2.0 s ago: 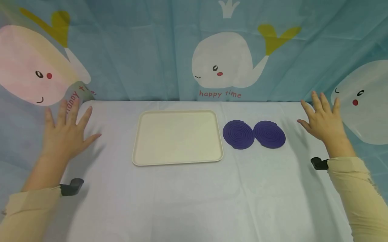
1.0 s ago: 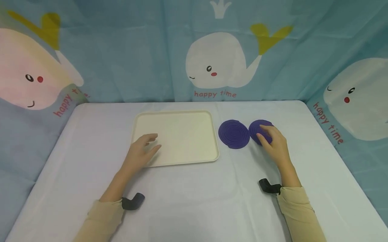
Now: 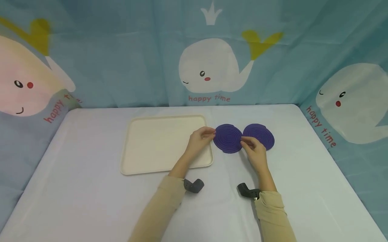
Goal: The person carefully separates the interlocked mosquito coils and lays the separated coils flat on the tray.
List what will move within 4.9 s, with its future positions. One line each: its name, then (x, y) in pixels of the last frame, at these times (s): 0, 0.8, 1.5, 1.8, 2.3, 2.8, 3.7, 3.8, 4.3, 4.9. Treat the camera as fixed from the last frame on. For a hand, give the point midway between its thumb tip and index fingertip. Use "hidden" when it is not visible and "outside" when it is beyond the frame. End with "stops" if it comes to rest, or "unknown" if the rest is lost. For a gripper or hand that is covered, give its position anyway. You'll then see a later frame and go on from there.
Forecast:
purple spiral mosquito coil: (229, 138) (228, 138) (231, 142) (232, 141) (230, 137) (216, 138) (183, 137) (184, 137) stops
purple spiral mosquito coil: (229, 138) (228, 138) (231, 142) (232, 141) (230, 137) (216, 138) (183, 137) (184, 137) stops
left hand: (211, 133) (216, 127) (220, 133) (224, 136) (221, 137) (205, 138) (172, 137) (174, 137) stops
right hand: (239, 141) (241, 140) (240, 143) (240, 143) (240, 138) (224, 140) (185, 138) stops

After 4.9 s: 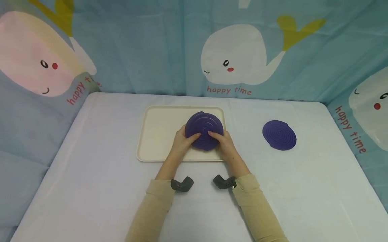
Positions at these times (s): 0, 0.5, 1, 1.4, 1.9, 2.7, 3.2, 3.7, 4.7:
right hand: (204, 130) (205, 129) (204, 130) (203, 130) (204, 130) (206, 128) (209, 127) (209, 126) (215, 124)

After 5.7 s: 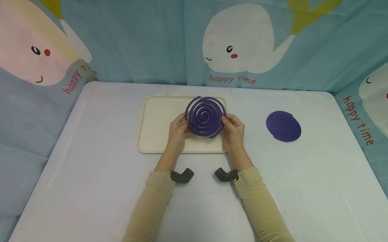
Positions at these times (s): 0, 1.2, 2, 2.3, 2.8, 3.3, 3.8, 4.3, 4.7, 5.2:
purple spiral mosquito coil: (204, 118) (204, 114) (203, 111) (203, 112) (200, 111) (201, 112) (178, 105) (170, 109) stops
purple spiral mosquito coil: (207, 117) (205, 114) (204, 110) (205, 112) (203, 111) (204, 112) (213, 108) (208, 106) stops
left hand: (189, 116) (192, 116) (191, 115) (191, 117) (189, 116) (189, 116) (171, 111) (163, 113) (160, 116) (160, 122)
right hand: (219, 116) (218, 115) (215, 117) (216, 117) (215, 116) (215, 115) (223, 111) (216, 106) (215, 104) (219, 103)

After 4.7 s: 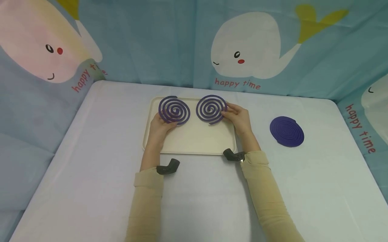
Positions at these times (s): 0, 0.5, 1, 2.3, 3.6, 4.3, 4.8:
left hand: (166, 117) (166, 122) (165, 127) (226, 134) (271, 136) (271, 130) (270, 128)
right hand: (221, 107) (225, 106) (229, 107) (282, 125) (306, 135) stops

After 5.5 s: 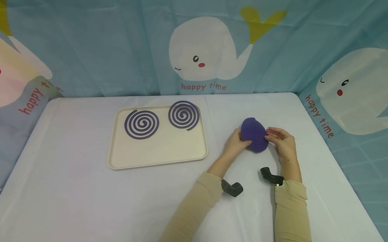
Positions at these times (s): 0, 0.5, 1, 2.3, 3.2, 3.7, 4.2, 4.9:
purple double mosquito coil disc: (254, 134) (254, 130) (244, 131) (194, 131) (177, 129) stops
left hand: (245, 137) (243, 134) (234, 133) (183, 133) (165, 129) stops
right hand: (264, 132) (264, 127) (252, 127) (195, 128) (178, 127) stops

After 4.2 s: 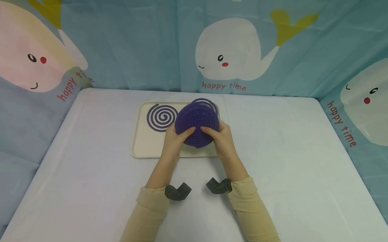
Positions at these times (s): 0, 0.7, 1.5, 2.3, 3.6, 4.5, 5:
left hand: (188, 123) (189, 124) (189, 123) (189, 123) (184, 121) (185, 122) (179, 118)
right hand: (199, 123) (200, 123) (201, 122) (200, 124) (203, 123) (205, 123) (208, 123)

